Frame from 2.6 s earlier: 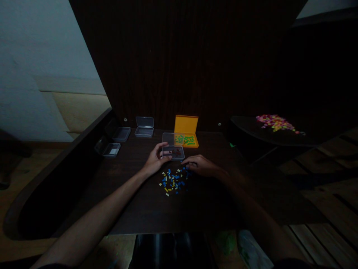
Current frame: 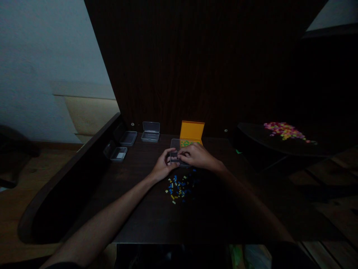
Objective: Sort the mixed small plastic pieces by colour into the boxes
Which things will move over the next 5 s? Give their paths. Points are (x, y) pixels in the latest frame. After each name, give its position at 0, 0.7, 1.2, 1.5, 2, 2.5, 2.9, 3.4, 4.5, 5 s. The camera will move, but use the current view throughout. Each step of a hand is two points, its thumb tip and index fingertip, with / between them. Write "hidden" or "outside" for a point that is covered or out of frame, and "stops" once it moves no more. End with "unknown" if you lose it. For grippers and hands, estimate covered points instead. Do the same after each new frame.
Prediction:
right hand: (180, 157)/(177, 157) (168, 186)/(167, 186) (167, 185)/(166, 184) (168, 185)/(167, 184) (180, 156)/(177, 155) (180, 158)/(179, 157) (184, 159)/(181, 159) (178, 171)/(176, 173) (173, 182)/(168, 184) (176, 179)/(174, 181)

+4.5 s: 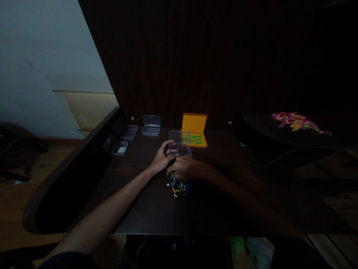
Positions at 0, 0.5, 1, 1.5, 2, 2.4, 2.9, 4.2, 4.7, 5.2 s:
right hand: (173, 176)/(169, 177) (176, 172)/(175, 174) (177, 152)/(175, 152) (178, 152)/(176, 151) (182, 149)/(177, 148) (183, 170)/(178, 172) (181, 170)/(179, 172) (175, 152)/(174, 152) (174, 152)/(174, 151) (174, 153)/(171, 153)

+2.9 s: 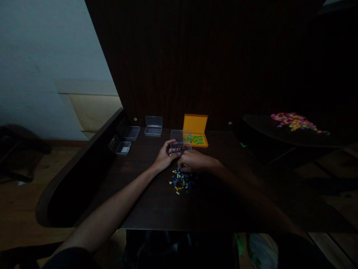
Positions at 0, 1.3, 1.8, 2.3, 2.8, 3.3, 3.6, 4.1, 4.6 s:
right hand: (183, 168)/(181, 171) (177, 151)/(176, 151) (176, 151)/(176, 150) (176, 152)/(173, 153) (176, 152)/(172, 146) (177, 152)/(171, 146) (177, 153)/(171, 146) (180, 152)/(172, 147) (179, 167)/(176, 168)

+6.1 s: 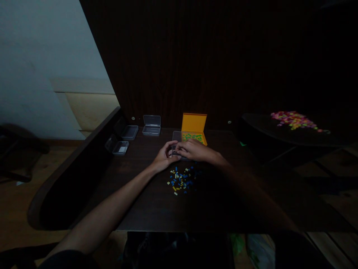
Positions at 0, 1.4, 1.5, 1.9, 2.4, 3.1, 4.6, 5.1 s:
right hand: (178, 152)/(177, 153) (177, 154)/(172, 154) (177, 154)/(172, 154) (177, 155)/(172, 155) (182, 155)/(178, 155) (185, 171)/(184, 172) (181, 152)/(179, 152) (177, 153)/(174, 154)

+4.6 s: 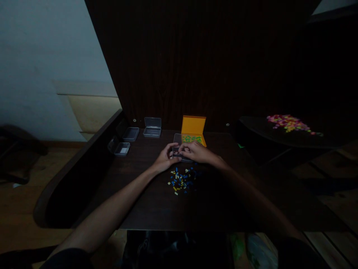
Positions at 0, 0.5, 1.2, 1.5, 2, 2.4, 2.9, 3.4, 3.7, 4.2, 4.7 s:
right hand: (181, 153)/(180, 153) (177, 154)/(174, 155) (179, 154)/(175, 155) (180, 151)/(176, 152) (184, 171)/(181, 173) (181, 171)/(180, 174) (182, 154)/(181, 154) (180, 155)/(179, 157) stops

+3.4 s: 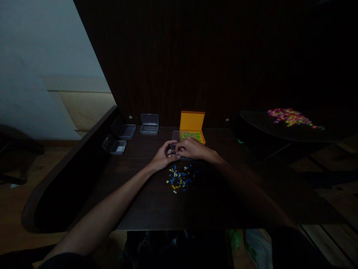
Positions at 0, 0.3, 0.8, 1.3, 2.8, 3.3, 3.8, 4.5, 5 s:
right hand: (178, 153)/(177, 154) (179, 154)/(177, 154) (179, 153)/(175, 153) (179, 155)/(177, 155) (181, 175)/(177, 175) (180, 175)/(178, 175) (179, 174)/(178, 173) (180, 154)/(178, 152) (179, 154)/(175, 154)

